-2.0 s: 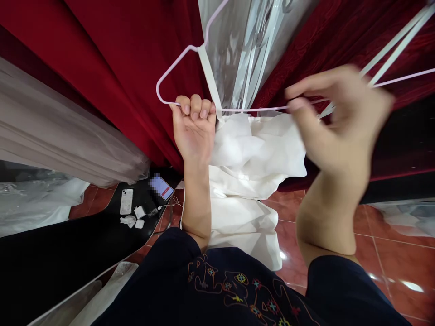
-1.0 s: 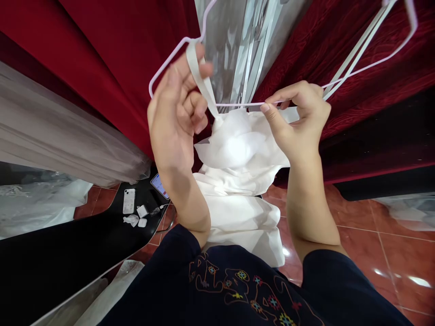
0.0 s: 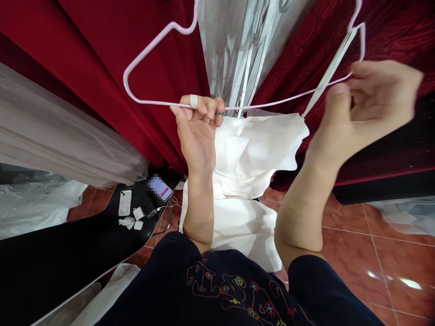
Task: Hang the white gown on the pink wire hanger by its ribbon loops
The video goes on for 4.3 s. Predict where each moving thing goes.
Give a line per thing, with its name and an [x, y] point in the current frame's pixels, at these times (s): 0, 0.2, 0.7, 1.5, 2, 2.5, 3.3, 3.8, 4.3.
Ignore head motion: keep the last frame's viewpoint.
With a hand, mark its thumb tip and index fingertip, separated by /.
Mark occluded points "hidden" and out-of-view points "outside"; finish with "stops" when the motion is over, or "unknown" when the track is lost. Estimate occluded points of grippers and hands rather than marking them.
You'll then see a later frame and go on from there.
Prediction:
pink wire hanger: [248, 107] [256, 107] [271, 107] [264, 109] [263, 110] [262, 110] [268, 106] [271, 106] [273, 106]
white gown with ribbon loops: [241, 181] [244, 181] [251, 181] [247, 184] [246, 185] [243, 185] [243, 184] [245, 182] [249, 182]
left hand: [160, 103]/[203, 116] [162, 102]/[200, 116] [168, 96]/[198, 112] [177, 105]/[200, 100] [182, 97]/[160, 66] [211, 74]/[216, 50] [143, 101]/[181, 111] [147, 95]/[180, 112] [164, 92]/[184, 114]
right hand: [351, 90]/[360, 71] [340, 82]/[342, 72] outside [283, 106]/[276, 112] [291, 104]/[283, 108] [284, 106]/[276, 111] [341, 97]/[326, 90] [403, 50]/[422, 18] [380, 63]/[396, 40]

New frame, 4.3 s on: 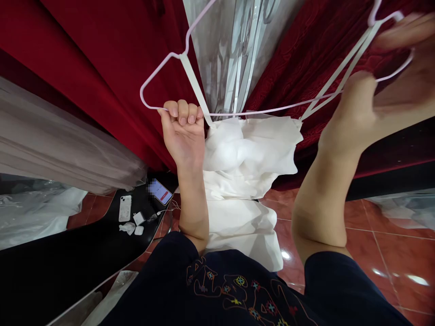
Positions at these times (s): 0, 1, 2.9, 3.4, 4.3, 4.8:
pink wire hanger: [258, 111] [240, 113] [228, 114] [237, 115] [241, 112] [251, 110]
white gown with ribbon loops: [241, 183] [235, 185] [232, 186] [235, 184] stops
left hand: [157, 102]/[178, 121] [211, 120]/[225, 119] [167, 99]/[192, 116] [170, 99]/[189, 119] [185, 103]/[198, 109] [140, 109]/[135, 94]
right hand: [349, 70]/[359, 51] [254, 119]/[252, 119] [308, 94]/[336, 59] [343, 61]/outside [278, 108]/[276, 96] [286, 102]/[294, 86]

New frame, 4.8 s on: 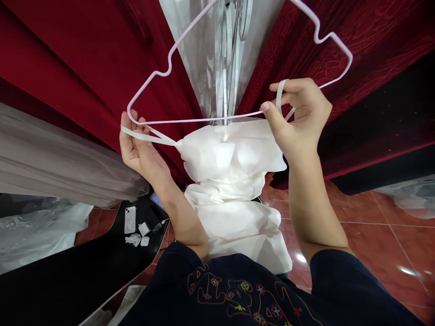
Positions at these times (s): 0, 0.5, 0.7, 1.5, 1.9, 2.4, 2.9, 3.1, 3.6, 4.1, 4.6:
pink wire hanger: [238, 116] [222, 120] [220, 120] [247, 118] [231, 117] [233, 118] [236, 119] [243, 119] [234, 122] [237, 118] [236, 119]
left hand: [136, 126]/[131, 114] [151, 101]/[141, 95] [145, 90]/[135, 89] [170, 75]/[179, 95] [151, 101]/[145, 98] [137, 117]/[173, 127] [142, 118]/[174, 130] [155, 116]/[180, 132] [186, 127]/[196, 126] [160, 114]/[191, 113] [162, 129]/[177, 120]
right hand: [267, 107]/[273, 92] [259, 113]/[262, 99] [257, 114]/[260, 102] [277, 106]/[274, 106] [254, 119]/[257, 119] [358, 82]/[354, 66] [303, 70]/[306, 55] [321, 77]/[329, 48] [242, 128]/[238, 124] [240, 121]/[243, 122] [235, 125]/[239, 123]

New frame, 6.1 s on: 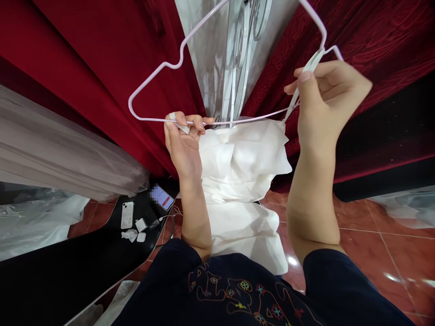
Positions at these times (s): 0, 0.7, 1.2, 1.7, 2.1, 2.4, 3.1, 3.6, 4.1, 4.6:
pink wire hanger: [238, 120] [242, 121] [245, 120] [255, 115] [257, 114] [251, 118] [260, 115] [257, 117] [245, 117] [240, 115]
left hand: [169, 120]/[186, 128] [169, 119]/[186, 129] [171, 119]/[188, 128] [188, 132]/[193, 121] [203, 132]/[185, 112] [206, 119]/[187, 106] [215, 111]/[212, 93] [222, 117]/[214, 91] [172, 124]/[178, 110] [185, 112]/[201, 117]
right hand: [305, 77]/[295, 76] [327, 68]/[355, 16] [291, 96]/[281, 102] [271, 106]/[269, 116] [274, 106]/[271, 112] [265, 114]/[264, 123] [275, 106]/[277, 115] [270, 110]/[271, 119] [255, 113]/[255, 125] [259, 113]/[250, 116]

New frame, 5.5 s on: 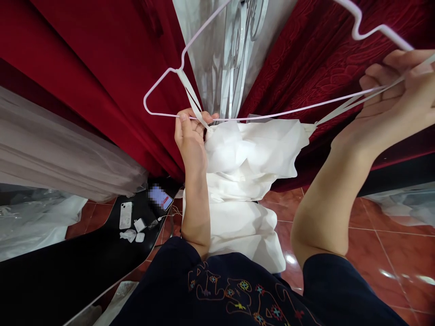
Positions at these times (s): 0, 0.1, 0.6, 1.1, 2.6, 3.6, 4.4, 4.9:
pink wire hanger: [262, 117] [265, 117] [258, 118] [257, 117] [250, 117] [250, 113] [257, 117] [256, 116]
left hand: [183, 113]/[196, 120] [184, 114]/[198, 121] [183, 113]/[196, 120] [188, 115]/[201, 121] [162, 100]/[172, 109] [173, 116]/[191, 124] [171, 114]/[187, 123] [169, 113]/[186, 123]

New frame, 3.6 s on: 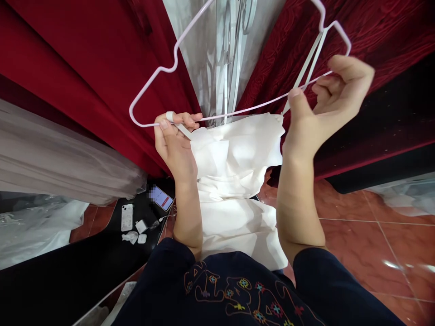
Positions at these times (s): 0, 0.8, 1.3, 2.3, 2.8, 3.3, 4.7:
pink wire hanger: [241, 111] [249, 115] [248, 114] [245, 113] [251, 113] [246, 114] [245, 116]
left hand: [163, 119]/[183, 125] [162, 116]/[179, 124] [159, 115]/[178, 124] [145, 127]/[151, 114] [161, 119]/[165, 103] unknown

